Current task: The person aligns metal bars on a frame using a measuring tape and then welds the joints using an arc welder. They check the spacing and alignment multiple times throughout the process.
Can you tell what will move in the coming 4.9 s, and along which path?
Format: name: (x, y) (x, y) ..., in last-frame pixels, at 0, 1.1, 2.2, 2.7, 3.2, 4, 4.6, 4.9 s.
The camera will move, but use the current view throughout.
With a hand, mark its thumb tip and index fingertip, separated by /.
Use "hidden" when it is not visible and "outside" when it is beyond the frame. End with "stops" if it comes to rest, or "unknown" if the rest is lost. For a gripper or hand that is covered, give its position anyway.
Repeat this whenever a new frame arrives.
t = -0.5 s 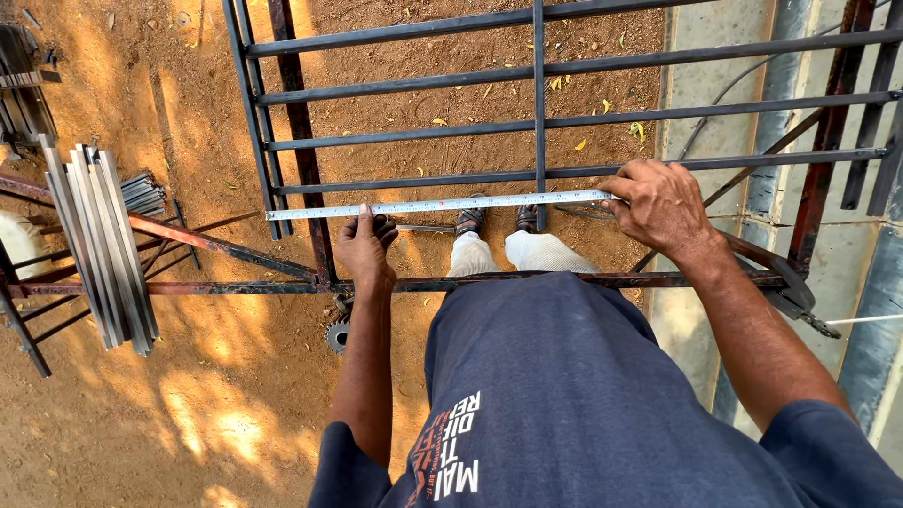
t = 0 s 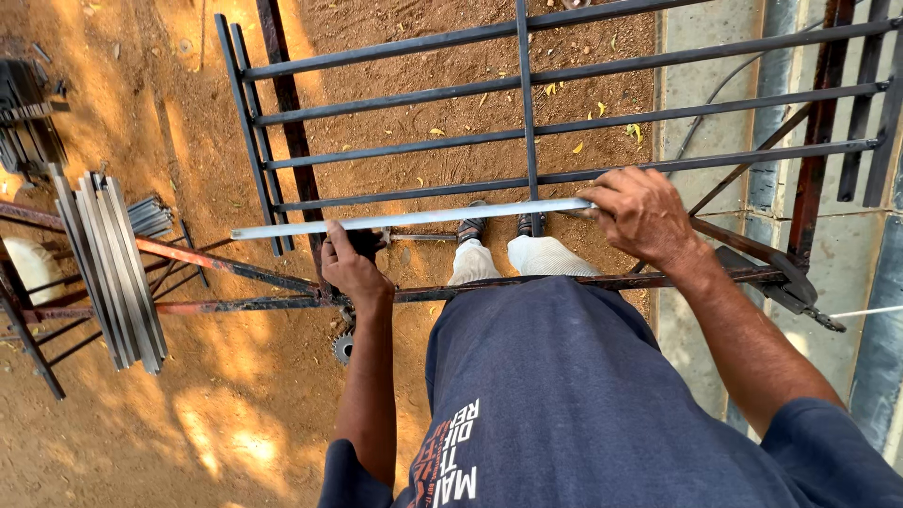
steel measuring tape: (430, 216) (503, 56) hidden hidden hidden hidden hidden hidden
black welding electrode holder with rod: (790, 286) (790, 286) (846, 227) (884, 296) (804, 279) (793, 276) (799, 268) (805, 265)
left hand: (332, 226)/(354, 229) (536, 75)/(509, 64) (540, 68)/(522, 63) (536, 68)/(517, 60) (533, 60)/(518, 60) (541, 64)/(521, 55) stops
right hand: (594, 206)/(584, 196) (754, 255)/(755, 258) (814, 207)/(821, 226) (768, 328)/(855, 289) (692, 335)/(779, 261) (681, 331)/(759, 255) (686, 330)/(763, 249) (690, 330)/(766, 248)

